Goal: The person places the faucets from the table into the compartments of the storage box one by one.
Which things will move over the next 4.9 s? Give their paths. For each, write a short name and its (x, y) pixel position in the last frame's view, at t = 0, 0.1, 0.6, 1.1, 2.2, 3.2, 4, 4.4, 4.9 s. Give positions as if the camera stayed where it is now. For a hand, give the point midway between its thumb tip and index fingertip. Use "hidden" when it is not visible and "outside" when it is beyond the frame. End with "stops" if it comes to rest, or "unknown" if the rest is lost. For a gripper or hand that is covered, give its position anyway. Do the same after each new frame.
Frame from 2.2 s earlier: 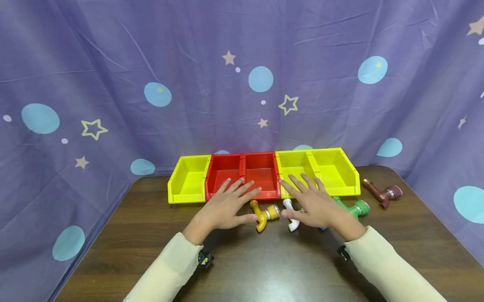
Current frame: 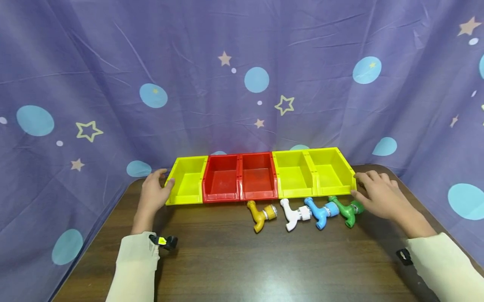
brown faucet: (374, 191) (374, 191) (374, 191) (374, 191) (376, 192) (365, 170) (334, 169) (326, 170) (323, 172)
left hand: (164, 174) (162, 176) (162, 182) stops
right hand: (347, 185) (350, 185) (360, 190) (363, 198) (363, 200) (351, 178) (324, 177) (316, 177) (313, 179)

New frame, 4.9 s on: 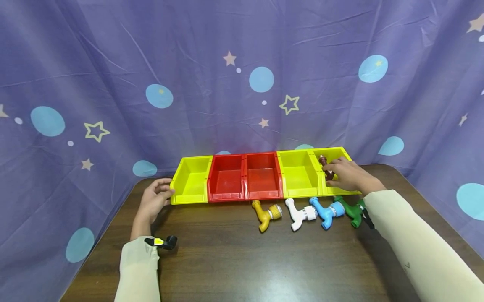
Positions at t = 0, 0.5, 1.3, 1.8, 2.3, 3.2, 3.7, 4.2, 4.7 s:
right hand: (318, 178) (319, 181) (320, 182) (319, 176) (328, 181) (341, 209) (343, 219) (345, 220) (348, 223)

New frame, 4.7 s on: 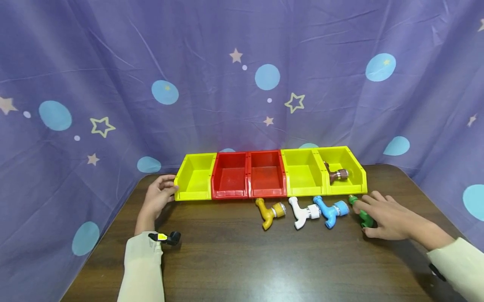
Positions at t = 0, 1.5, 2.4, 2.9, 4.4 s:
green faucet: (365, 216) (339, 188) (308, 171) (299, 170) (294, 175)
right hand: (352, 223) (328, 198) (299, 180) (289, 178) (285, 180)

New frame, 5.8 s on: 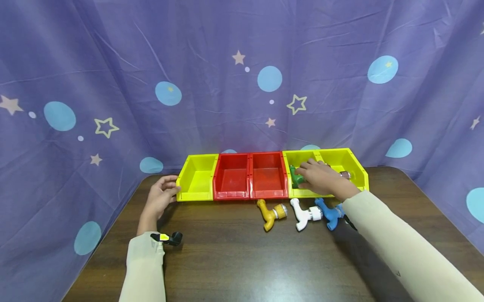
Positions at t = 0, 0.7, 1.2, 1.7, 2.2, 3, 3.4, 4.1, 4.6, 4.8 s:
blue faucet: (330, 214) (330, 214) (330, 214) (329, 214) (331, 214) (335, 217) (337, 217) (337, 209) (331, 195) (327, 190)
right hand: (291, 182) (305, 196) (313, 208) (316, 218) (320, 220) (325, 224) (326, 225) (326, 218) (322, 204) (318, 199)

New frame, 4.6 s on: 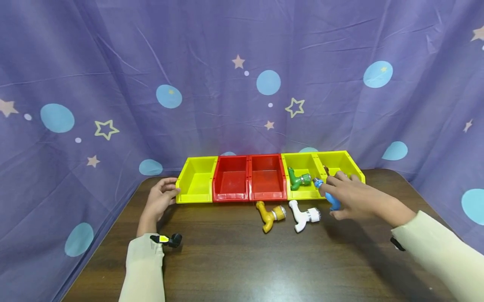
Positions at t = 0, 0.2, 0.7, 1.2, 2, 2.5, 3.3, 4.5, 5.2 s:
blue faucet: (330, 196) (325, 191) (302, 182) (283, 174) (266, 172) (262, 174) (259, 178) (260, 182) (265, 182)
right hand: (321, 205) (317, 200) (295, 191) (276, 183) (258, 179) (252, 182) (250, 185) (249, 185) (258, 175)

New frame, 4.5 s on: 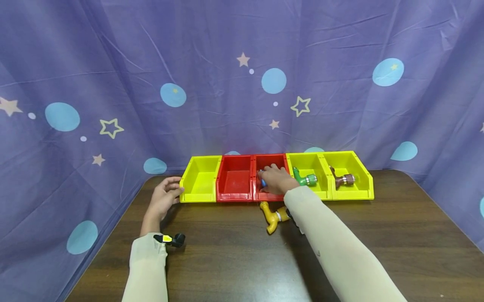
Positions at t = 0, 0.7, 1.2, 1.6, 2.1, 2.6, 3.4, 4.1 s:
right hand: (253, 185) (263, 175) (280, 172) (289, 173) (303, 173) (324, 170) (361, 170) (365, 179)

